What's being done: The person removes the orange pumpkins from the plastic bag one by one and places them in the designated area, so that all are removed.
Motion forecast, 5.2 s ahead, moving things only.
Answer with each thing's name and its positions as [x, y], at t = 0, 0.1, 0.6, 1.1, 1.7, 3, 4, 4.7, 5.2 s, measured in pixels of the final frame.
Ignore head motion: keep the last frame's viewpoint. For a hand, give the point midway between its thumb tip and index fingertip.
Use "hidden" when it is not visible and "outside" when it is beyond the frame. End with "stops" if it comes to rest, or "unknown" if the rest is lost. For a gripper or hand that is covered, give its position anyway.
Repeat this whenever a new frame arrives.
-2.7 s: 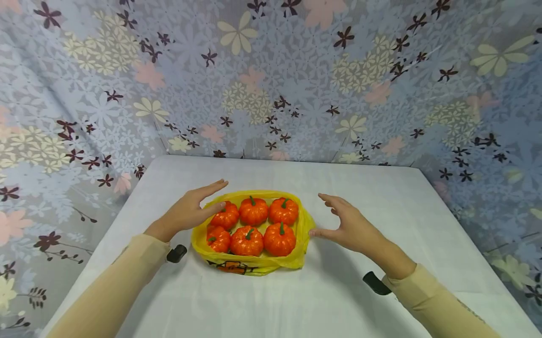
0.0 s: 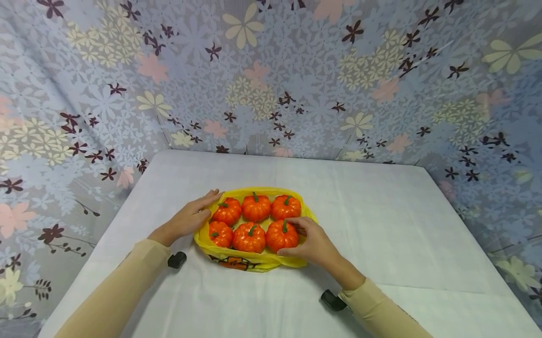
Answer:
small orange pumpkin: [282, 237] [282, 236] [282, 234] [306, 217] [354, 215] [406, 222] stops
right hand: [287, 236] [287, 235] [289, 232] [312, 215] [359, 213] [413, 217] [411, 211] [364, 194] [300, 208]

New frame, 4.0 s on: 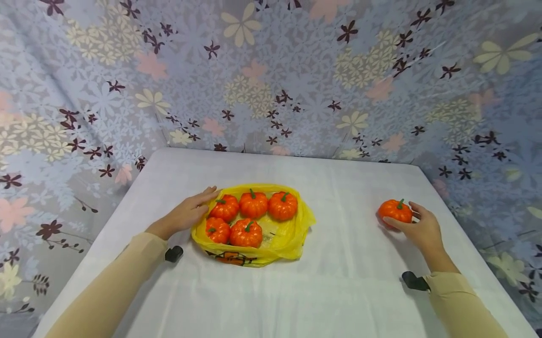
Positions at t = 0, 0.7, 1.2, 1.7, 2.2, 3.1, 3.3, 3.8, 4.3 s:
small orange pumpkin: [283, 206] [283, 206] [283, 206] [283, 206] [283, 205] [287, 203] [289, 201] [308, 195] [335, 197]
right hand: [405, 208] [359, 191] [296, 205] [294, 207] [292, 206] [295, 204] [298, 202] [317, 197] [344, 198]

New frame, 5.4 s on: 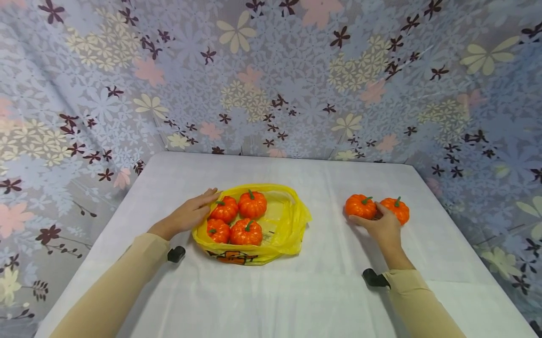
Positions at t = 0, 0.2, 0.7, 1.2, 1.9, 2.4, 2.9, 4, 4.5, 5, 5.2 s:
right hand: [369, 208] [371, 209] [371, 208] [369, 197] [345, 199] [315, 209] [288, 214] [259, 227] [252, 234] [250, 235] [253, 231]

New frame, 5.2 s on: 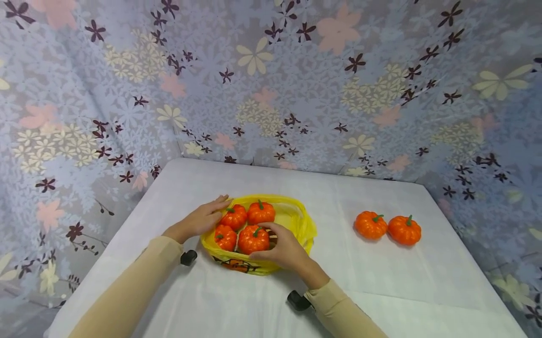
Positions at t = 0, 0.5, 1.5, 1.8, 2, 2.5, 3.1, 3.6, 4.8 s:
small orange pumpkin: [254, 240] [277, 221] [331, 212] [336, 216] [337, 219] stops
right hand: [260, 238] [283, 220] [338, 210] [343, 214] [344, 217] [347, 218] [345, 203] [323, 207] [278, 217]

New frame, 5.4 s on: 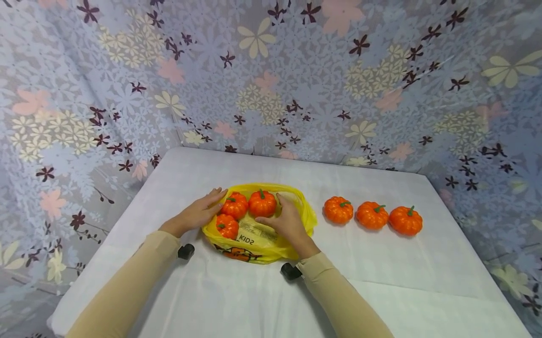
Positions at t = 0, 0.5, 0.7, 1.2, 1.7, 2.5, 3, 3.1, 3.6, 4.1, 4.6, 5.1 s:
small orange pumpkin: [263, 204] [263, 204] [262, 204] [265, 201] [271, 200] [306, 204] [329, 212] [334, 213] [358, 225] [388, 239] [416, 257] [415, 258]
right hand: [274, 205] [271, 204] [271, 204] [275, 202] [281, 201] [316, 206] [341, 214] [345, 215] [370, 225] [398, 241] [428, 254] [430, 258]

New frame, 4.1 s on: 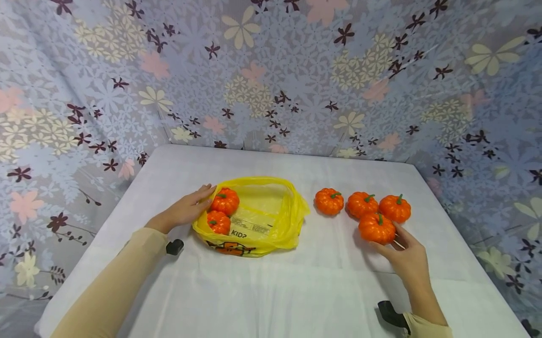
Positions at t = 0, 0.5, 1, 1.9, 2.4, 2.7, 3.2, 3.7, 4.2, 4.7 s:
small orange pumpkin: [377, 228] [405, 244] stops
right hand: [387, 230] [416, 242] [418, 246] [413, 229] [401, 224] [397, 224] [381, 221] [353, 220] [326, 217] [304, 216]

